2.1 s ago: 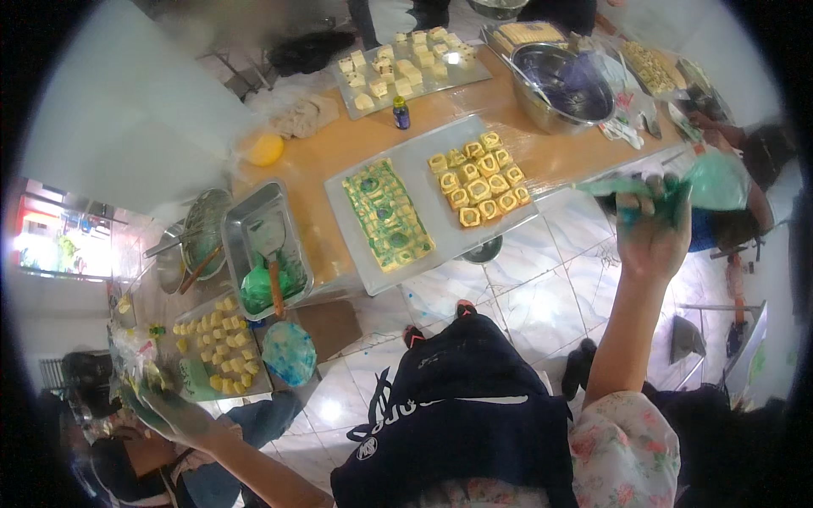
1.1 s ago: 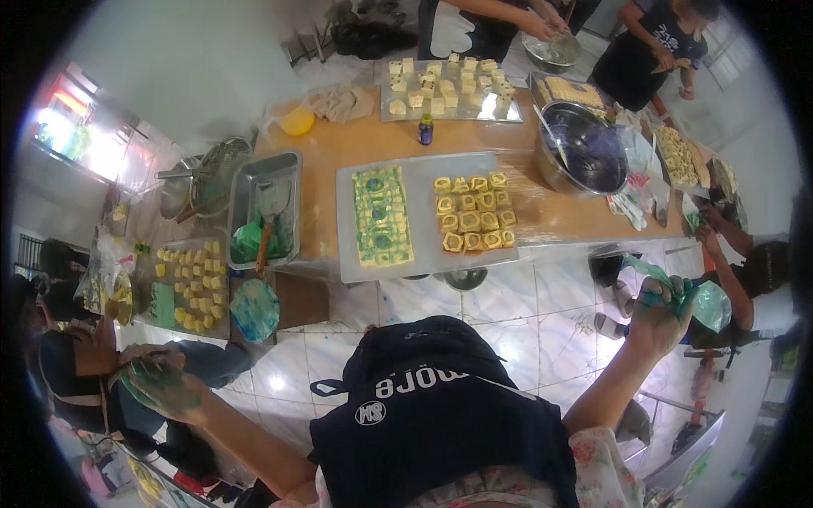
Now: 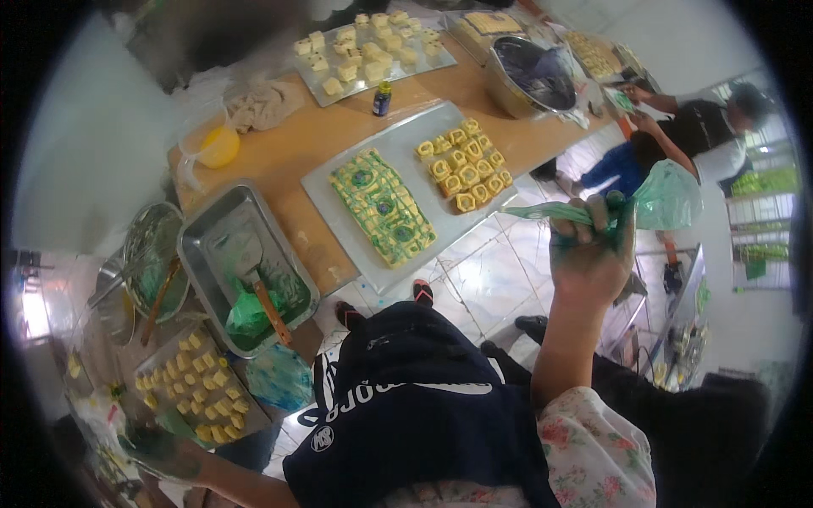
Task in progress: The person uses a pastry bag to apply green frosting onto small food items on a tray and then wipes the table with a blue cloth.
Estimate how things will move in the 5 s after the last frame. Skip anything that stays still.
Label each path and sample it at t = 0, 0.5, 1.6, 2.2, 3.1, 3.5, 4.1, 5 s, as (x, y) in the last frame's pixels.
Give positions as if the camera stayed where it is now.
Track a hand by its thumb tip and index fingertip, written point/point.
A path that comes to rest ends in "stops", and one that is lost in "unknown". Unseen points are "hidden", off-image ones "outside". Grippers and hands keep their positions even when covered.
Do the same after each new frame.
green frosting piping bag: (642, 207) (595, 233) (487, 246) (493, 268) (571, 199) (553, 196) (525, 148) (442, 72)
left hand: (142, 437)/(123, 433) (233, 329)/(226, 304) (347, 328)/(343, 299) (338, 331)/(334, 310) (463, 255)/(460, 229) (445, 251)/(446, 224) (397, 204)/(394, 186) (362, 143)/(355, 142)
right hand: (633, 211)/(620, 203) (547, 240)/(527, 233) (432, 275)/(413, 277) (396, 317)/(396, 286) (486, 245)/(484, 228) (466, 241)/(464, 225) (414, 192)/(422, 180) (370, 115)/(377, 122)

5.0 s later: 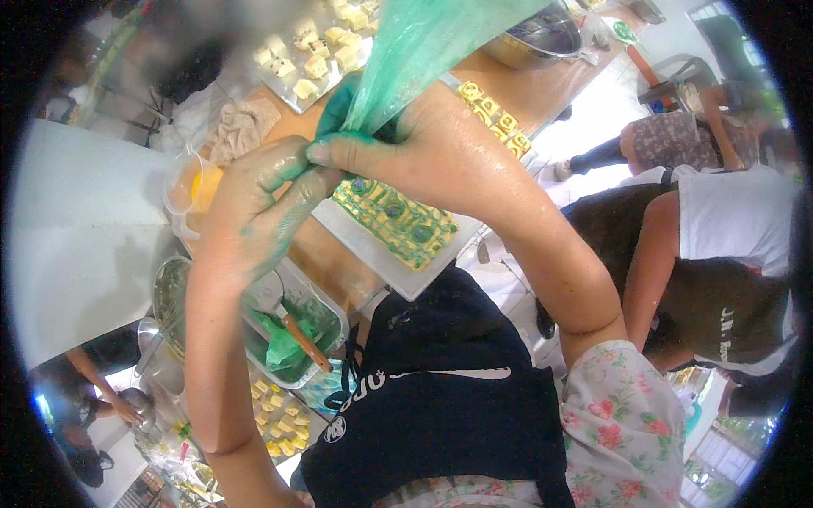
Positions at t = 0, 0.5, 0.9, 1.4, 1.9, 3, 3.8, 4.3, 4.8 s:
green frosting piping bag: (406, 57) (452, 38) (475, 63) (398, 62) (341, 25) (414, 12) outside (378, 0) (355, 34)
left hand: (332, 183)/(326, 178) (393, 164)/(375, 168) (406, 153)/(401, 147) (303, 181)/(315, 161) (265, 173)/(272, 161) (296, 137)/(303, 132) (293, 134)/(309, 120) (275, 141)/(282, 124) (266, 162)/(274, 146)
right hand: (325, 152)/(343, 149) (375, 127)/(371, 118) (405, 125)/(402, 112) (319, 165)/(334, 140) (268, 150)/(290, 133) (291, 117)/(313, 97) (285, 92)/(301, 89) (256, 103)/(280, 90) (242, 124)/(258, 116)

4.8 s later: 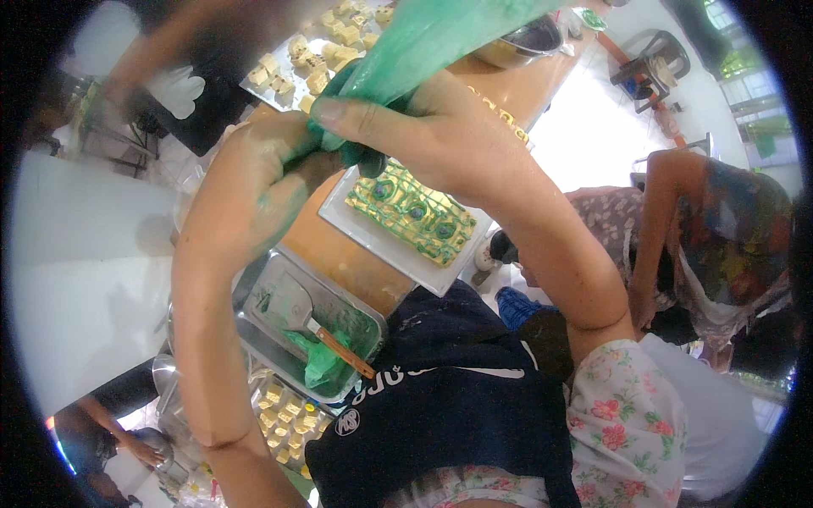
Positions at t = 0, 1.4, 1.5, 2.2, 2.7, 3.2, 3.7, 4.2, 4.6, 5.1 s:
green frosting piping bag: (419, 44) (412, 39) (413, 40) (338, 62) (339, 68) (337, 84) (329, 93) (332, 96) (331, 101) (330, 103)
left hand: (331, 161)/(332, 147) (339, 174)/(342, 157) (343, 175)/(346, 159) (381, 178)/(381, 168) (382, 183)/(381, 175) (387, 187)/(382, 184) stops
right hand: (327, 118)/(326, 115) (336, 128)/(343, 125) (337, 130)/(345, 126) (343, 151)/(369, 148) (346, 156)/(364, 152) (350, 164)/(374, 167) stops

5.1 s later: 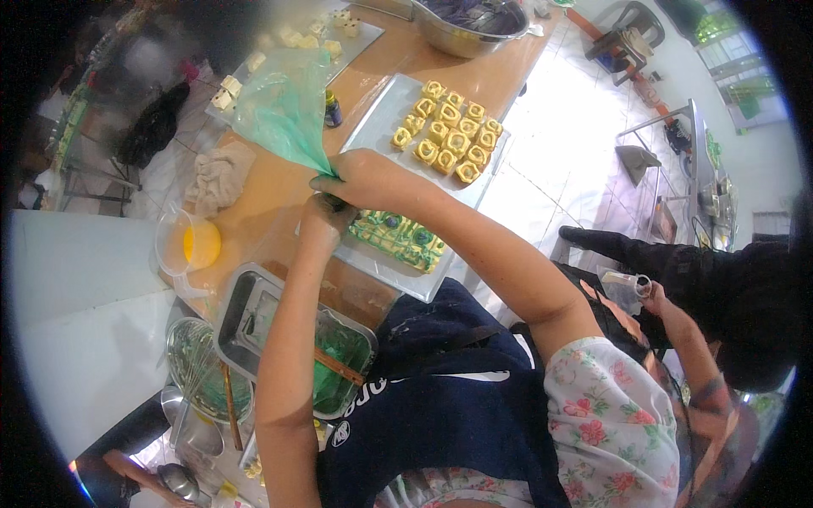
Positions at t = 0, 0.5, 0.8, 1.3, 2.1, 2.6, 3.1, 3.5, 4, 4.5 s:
green frosting piping bag: (292, 119) (296, 119) (296, 120) (296, 121) (286, 130) (291, 128) (313, 105) (351, 75) (370, 122) (354, 129)
left hand: (361, 197)/(353, 198) (360, 196)/(355, 194) (360, 195)/(355, 196) (362, 200)/(356, 201) (352, 195)/(345, 186) (357, 200)/(349, 189) (353, 196)/(344, 185) (374, 201)/(372, 184) (399, 222)/(392, 210) (393, 219)/(386, 211)
right hand: (318, 187)/(341, 184) (320, 186)/(341, 183) (319, 187)/(340, 184) (320, 187)/(341, 184) (313, 189)/(331, 186) (316, 190)/(338, 186) (323, 189)/(350, 180) (350, 177)/(366, 172) (376, 202)/(396, 206) (369, 208)/(391, 207)

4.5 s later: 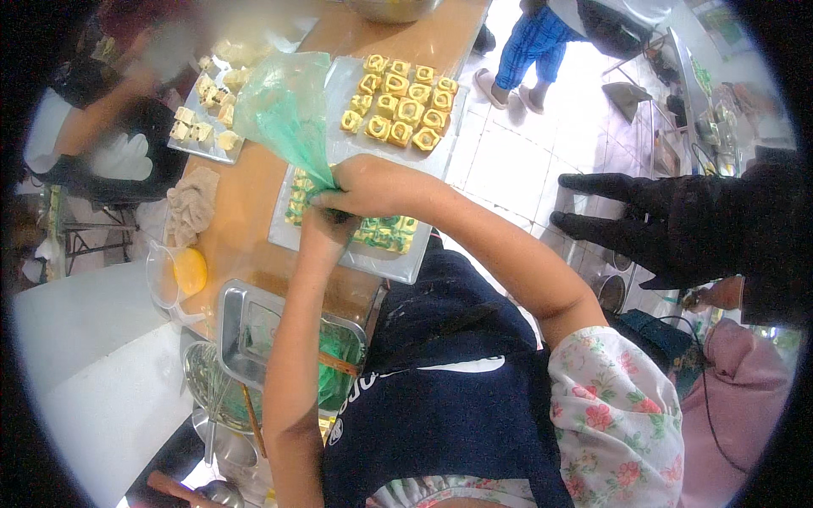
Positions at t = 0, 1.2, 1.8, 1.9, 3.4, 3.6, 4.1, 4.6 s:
green frosting piping bag: (293, 127) (291, 129) (290, 133) (292, 134) (302, 136) (300, 137) (316, 125) (335, 88)
right hand: (319, 202)/(348, 194) (319, 202)/(344, 193) (323, 204)/(344, 195) (324, 203)/(345, 195) (329, 205)/(351, 197) (330, 207)/(351, 198) (333, 202)/(352, 196) (332, 191)/(345, 181)

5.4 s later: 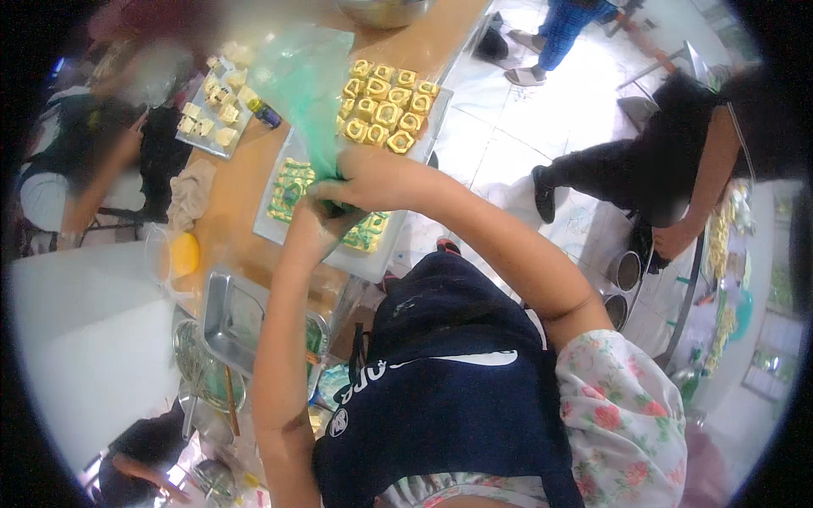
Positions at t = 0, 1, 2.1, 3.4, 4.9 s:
green frosting piping bag: (309, 105) (294, 127) (307, 127) (294, 133) (303, 133)
right hand: (318, 192)/(340, 184) (313, 208)/(338, 198) (316, 205)/(347, 199) stops

